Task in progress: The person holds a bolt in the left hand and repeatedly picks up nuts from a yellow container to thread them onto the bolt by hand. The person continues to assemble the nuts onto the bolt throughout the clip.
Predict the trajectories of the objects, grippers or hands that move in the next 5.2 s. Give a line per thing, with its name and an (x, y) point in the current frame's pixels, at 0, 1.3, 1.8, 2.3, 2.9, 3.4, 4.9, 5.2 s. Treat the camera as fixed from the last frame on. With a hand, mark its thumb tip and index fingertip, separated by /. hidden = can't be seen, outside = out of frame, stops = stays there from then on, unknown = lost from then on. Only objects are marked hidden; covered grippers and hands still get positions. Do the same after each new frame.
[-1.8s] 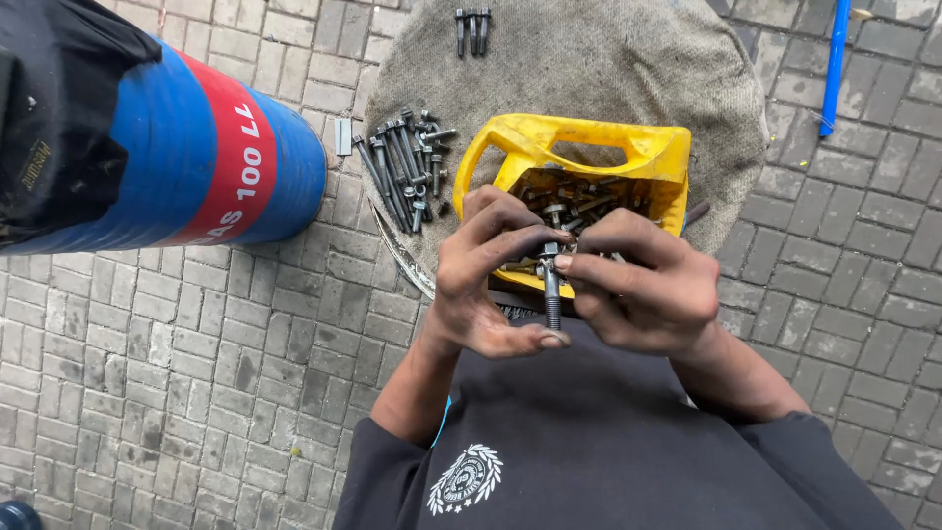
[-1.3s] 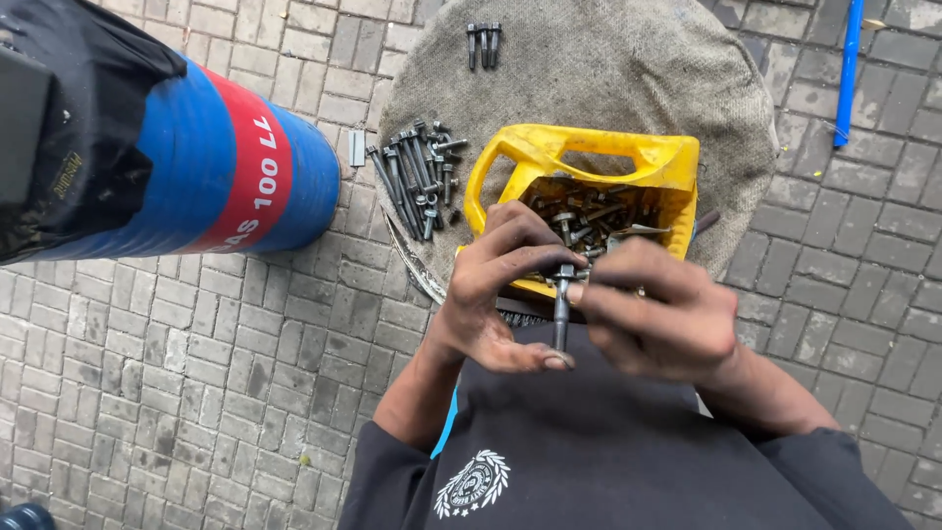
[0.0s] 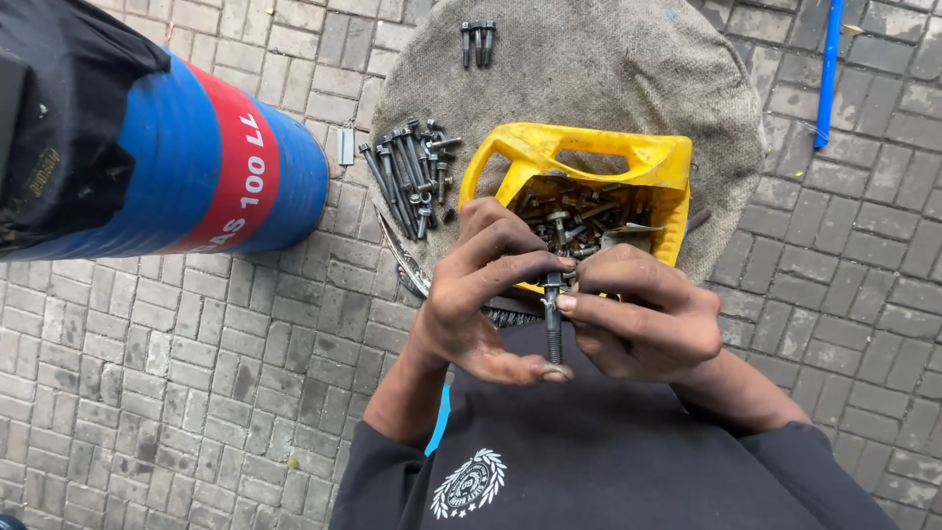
dark steel flanged hex bolt: (553, 318) (568, 310) (575, 305) (577, 306) (581, 305) (586, 313) (570, 305) (564, 318)
left hand: (569, 379)/(569, 268) (562, 382)/(590, 250) (576, 372)/(594, 247) (579, 376)/(590, 241) (583, 368)/(596, 239) (601, 377)/(598, 250) (594, 360)/(573, 252) (586, 368)/(568, 264)
right hand: (575, 306)/(563, 311) (619, 286)/(622, 280) (597, 279)/(599, 273) (590, 291)/(593, 270) (601, 290)/(603, 273) (608, 302)/(602, 279) (591, 302)/(585, 284) (591, 321)/(579, 290)

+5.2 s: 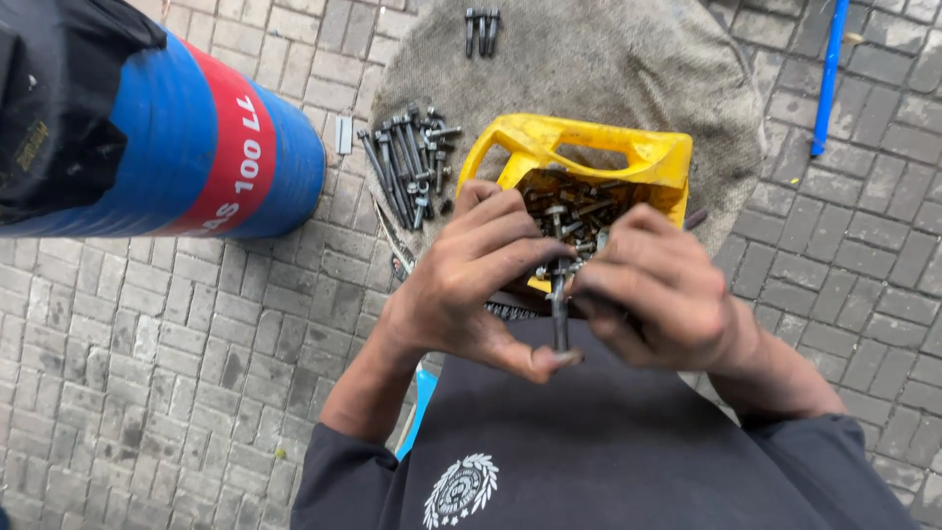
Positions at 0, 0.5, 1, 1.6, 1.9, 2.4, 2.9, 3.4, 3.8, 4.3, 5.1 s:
dark steel flanged hex bolt: (559, 308) (559, 315) (558, 311) (551, 293) (553, 292) (547, 292) (563, 298) (580, 305) (568, 328) (492, 311) (444, 293)
thin flat metal scraper blade: hidden hidden hidden hidden hidden (582, 306) (596, 313) (617, 352) (616, 373) (543, 296) (495, 326)
left hand: (580, 358)/(565, 253) (578, 374)/(561, 267) (575, 368)/(568, 268) (567, 341)/(551, 252) (568, 337)/(550, 251) (562, 337)/(543, 256) (579, 348)/(575, 254) (585, 329)/(580, 262) (590, 372)/(569, 281) (501, 363)/(506, 264) (439, 352)/(469, 248)
right hand: (587, 311)/(576, 281) (585, 319)/(568, 301) (584, 332)/(570, 307) (570, 298)/(561, 283) (579, 291)/(562, 283) (574, 285)/(555, 281) (597, 278)/(584, 267) (577, 305)/(576, 308) (593, 332)/(568, 313) (528, 295)/(529, 281) (463, 298)/(455, 303)

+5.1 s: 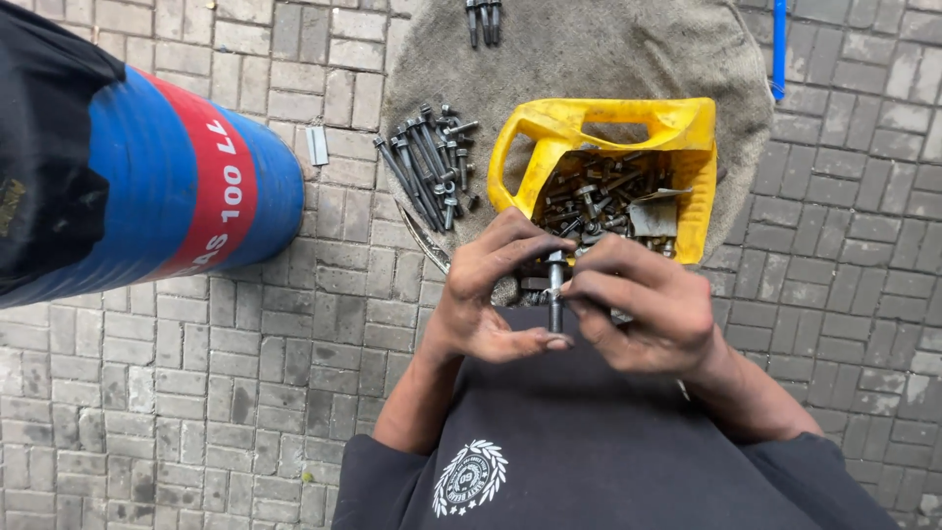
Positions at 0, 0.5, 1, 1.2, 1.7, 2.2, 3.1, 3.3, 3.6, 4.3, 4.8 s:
dark steel flanged hex bolt: (556, 291) (563, 278) (568, 264) (569, 266) (570, 258) (567, 250) (576, 252) (568, 243) (582, 235) stops
thin flat metal scraper blade: (615, 315) (620, 300) (627, 289) (630, 287) (631, 287) (628, 283) (631, 254) (630, 243) (637, 238) (647, 229) (641, 257)
left hand: (565, 350)/(574, 244) (579, 334)/(573, 231) (582, 323)/(579, 217) (582, 326)/(580, 218) (583, 319)/(580, 207) (577, 316)/(575, 197) (591, 312)/(582, 196) (580, 306)/(577, 186) (599, 293)/(593, 179) stops
right hand: (576, 294)/(566, 300) (585, 275)/(576, 285) (593, 275)/(576, 274) (590, 271)/(578, 271) (597, 272)/(580, 274) (591, 264)/(583, 272) (594, 223)/(585, 237) (592, 209)/(581, 225) (599, 196)/(587, 212) (614, 202)/(618, 216) (605, 234)/(596, 248)

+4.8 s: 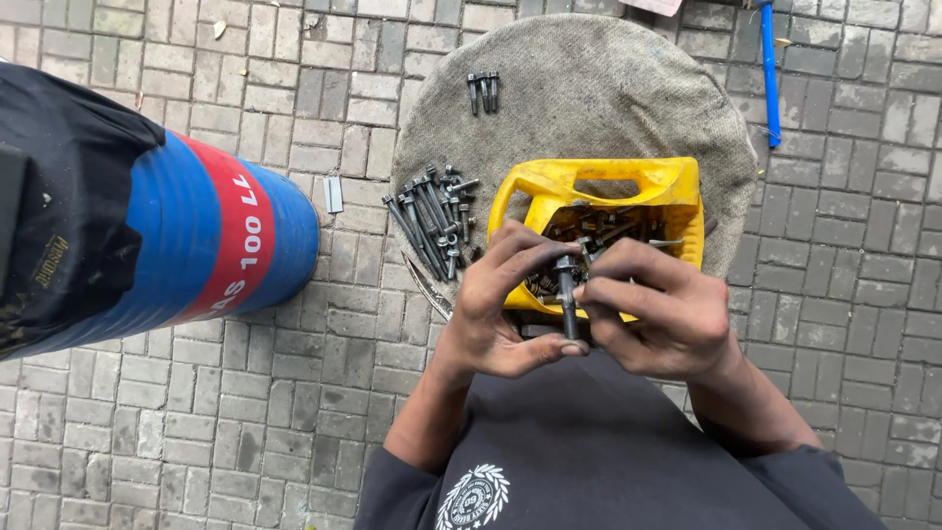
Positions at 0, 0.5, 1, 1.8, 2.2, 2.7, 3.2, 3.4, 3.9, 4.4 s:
dark steel flanged hex bolt: (568, 297) (563, 292) (561, 296) (555, 321) (574, 335) (671, 317) (702, 317) (695, 302) (695, 289) (703, 291)
left hand: (585, 355)/(578, 247) (580, 349)/(572, 243) (581, 353)/(573, 246) (575, 368)/(561, 277) (603, 372)/(573, 290) (708, 337)/(656, 275) (740, 337)/(686, 276) (730, 324)/(679, 265) (738, 313)/(682, 249) (749, 317)/(691, 249)
right hand: (587, 293)/(579, 306) (586, 294)/(574, 306) (584, 292)/(578, 308) (579, 334)/(568, 339) (601, 347)/(584, 354) (690, 314)/(685, 327) (701, 287)/(707, 305) (718, 299)/(716, 312) (717, 286)/(717, 299) (715, 278)/(717, 295)

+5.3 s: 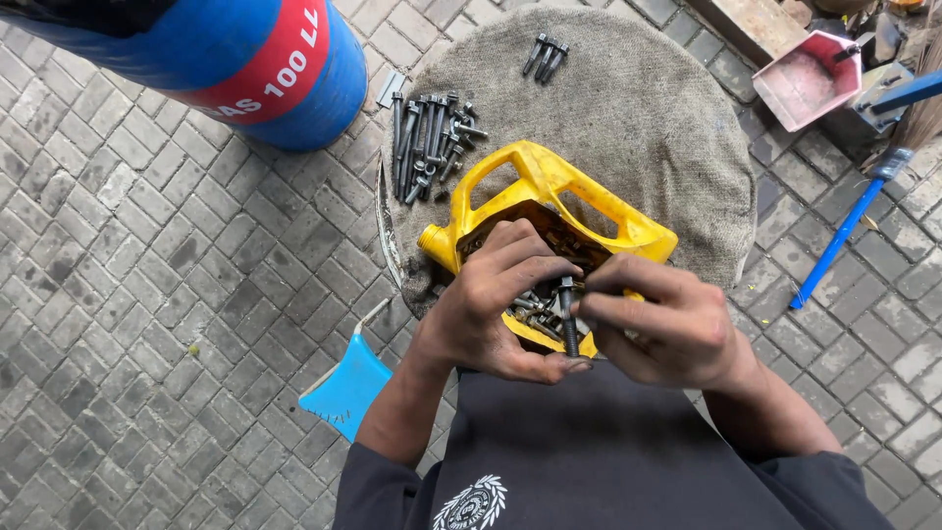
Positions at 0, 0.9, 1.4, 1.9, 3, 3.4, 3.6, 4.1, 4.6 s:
dark steel flanged hex bolt: (568, 317) (567, 325) (563, 326) (561, 324) (550, 334) (545, 344) (546, 341) (556, 336) (542, 321)
left hand: (588, 359)/(582, 275) (585, 371)/(582, 281) (583, 367)/(574, 282) (580, 354)/(571, 279) (562, 371)/(559, 297) (562, 378)/(552, 303) (561, 375)/(550, 300) (573, 370)/(562, 296) (558, 348)/(546, 282)
right hand: (591, 309)/(579, 320) (591, 322)/(578, 329) (582, 308)/(571, 312) (581, 303)/(569, 314) (574, 339)/(550, 341) (569, 325)/(542, 327) (571, 325)/(547, 327) (578, 345)/(557, 351) (567, 329)/(553, 344)

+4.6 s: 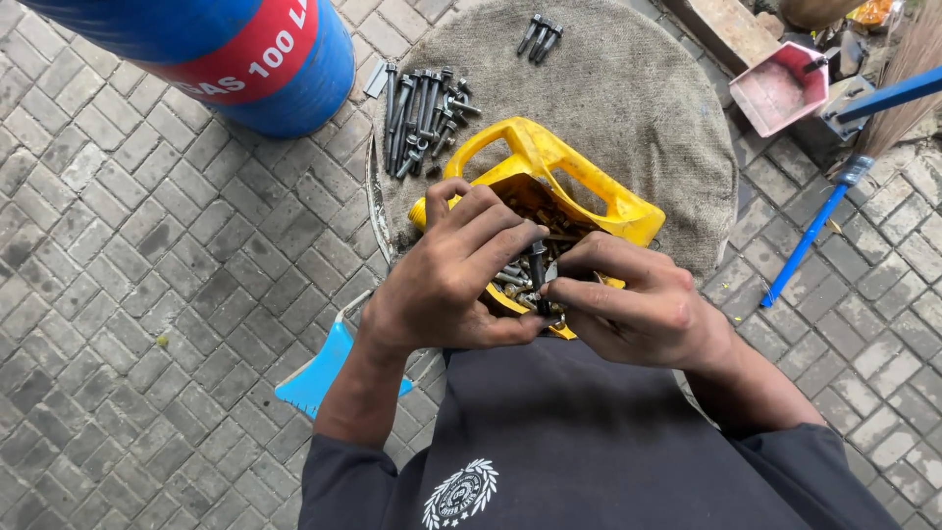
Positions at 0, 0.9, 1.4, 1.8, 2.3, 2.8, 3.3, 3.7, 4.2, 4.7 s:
dark steel flanged hex bolt: (539, 277) (570, 285) (592, 278) (578, 273) (563, 269) (530, 291) (531, 304) (534, 299) (572, 331) (575, 323)
thin flat metal scraper blade: hidden (612, 279) (629, 273) (614, 266) (597, 263) (572, 293) hidden hidden hidden hidden
left hand: (554, 306)/(545, 237) (581, 338)/(583, 230) (603, 336)/(581, 209) (595, 319)/(560, 211) (577, 314)/(549, 211) (544, 325)/(531, 239) (541, 341)/(519, 258) (548, 337)/(527, 260) (590, 372)/(563, 287) (594, 363)/(559, 285)
right hand: (564, 285)/(551, 298) (588, 275)/(590, 265) (608, 275)/(607, 267) (592, 268)/(594, 259) (577, 263)/(580, 253) (543, 277)/(541, 283) (548, 313)/(540, 311) (554, 311)/(549, 306) (593, 328)/(588, 323) (596, 326)/(591, 316)

